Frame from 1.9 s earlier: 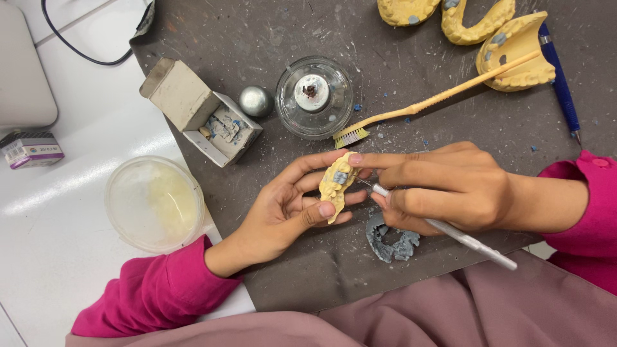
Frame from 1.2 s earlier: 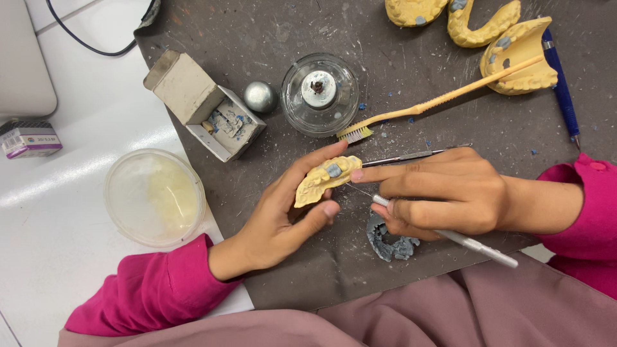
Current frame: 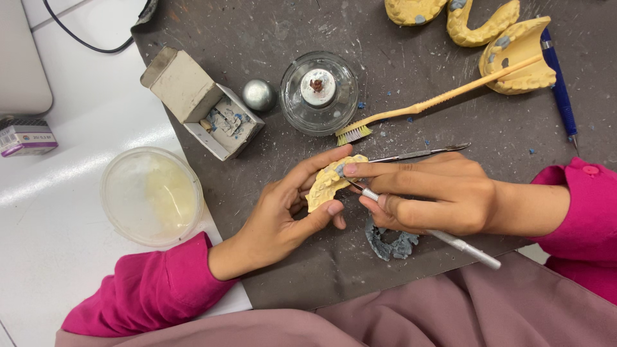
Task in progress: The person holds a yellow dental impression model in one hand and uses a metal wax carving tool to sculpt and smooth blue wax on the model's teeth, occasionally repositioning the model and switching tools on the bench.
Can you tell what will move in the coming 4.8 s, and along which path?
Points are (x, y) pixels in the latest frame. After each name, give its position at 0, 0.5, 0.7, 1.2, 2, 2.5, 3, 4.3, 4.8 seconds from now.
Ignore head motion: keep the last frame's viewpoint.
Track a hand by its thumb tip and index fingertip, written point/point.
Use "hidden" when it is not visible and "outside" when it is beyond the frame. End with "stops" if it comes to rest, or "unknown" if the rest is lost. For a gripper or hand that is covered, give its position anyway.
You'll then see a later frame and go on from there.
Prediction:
silver-handled carving knife: (424, 225) (421, 224) (423, 224) (424, 223) (422, 222) (427, 221) (426, 218) (434, 215) (426, 219)

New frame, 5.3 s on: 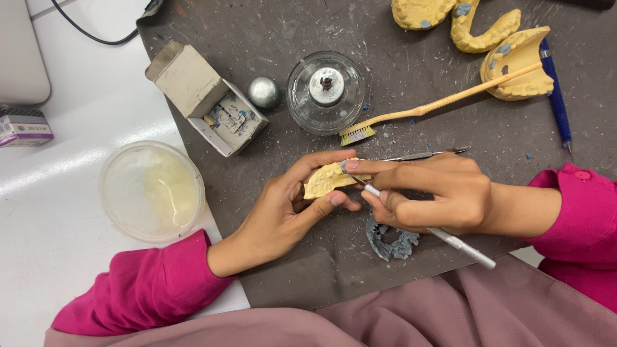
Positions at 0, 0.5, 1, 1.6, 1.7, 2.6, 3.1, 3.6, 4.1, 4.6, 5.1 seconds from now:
silver-handled carving knife: (423, 221) (423, 220) (431, 216) (432, 215) (432, 215) (427, 217) (429, 216) (441, 209) (434, 214) (434, 213) (428, 214)
right hand: (367, 194)/(403, 202) (368, 195)/(403, 202) (370, 194)/(399, 199) (370, 191)/(391, 193) (369, 191)/(393, 193) (369, 197)/(401, 201) (369, 192)/(395, 196) (374, 195)/(392, 191) (372, 192)/(399, 195) stops

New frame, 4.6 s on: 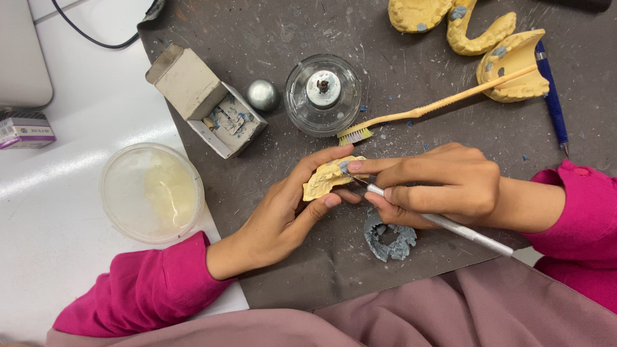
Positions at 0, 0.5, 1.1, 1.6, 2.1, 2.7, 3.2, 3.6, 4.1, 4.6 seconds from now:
yellow partial dental model with blue wax: (331, 176) (331, 176) (333, 176) (332, 169) (336, 172) (335, 173) (343, 170) (345, 166) (348, 159) (337, 163)
silver-handled carving knife: (431, 215) (425, 216) (425, 217) (430, 211) (429, 210) (427, 211) (435, 206) (436, 205) (448, 199) (450, 192)
left hand: (337, 198)/(347, 147) (338, 196)/(347, 148) (339, 197)/(348, 146) (338, 189)/(347, 146) (348, 195)/(347, 150) (345, 194)/(345, 150) (355, 194)/(355, 149) (355, 189)/(354, 146) (364, 173)/(361, 140) (351, 181)/(347, 142)
right hand: (368, 196)/(394, 196) (366, 194)/(398, 198) (366, 193)/(402, 200) (370, 188)/(396, 194) (370, 188)/(397, 192) (370, 188)/(395, 191) (380, 193)/(401, 187) (383, 188)/(403, 184) (400, 182)/(419, 173) (405, 182)/(423, 165)

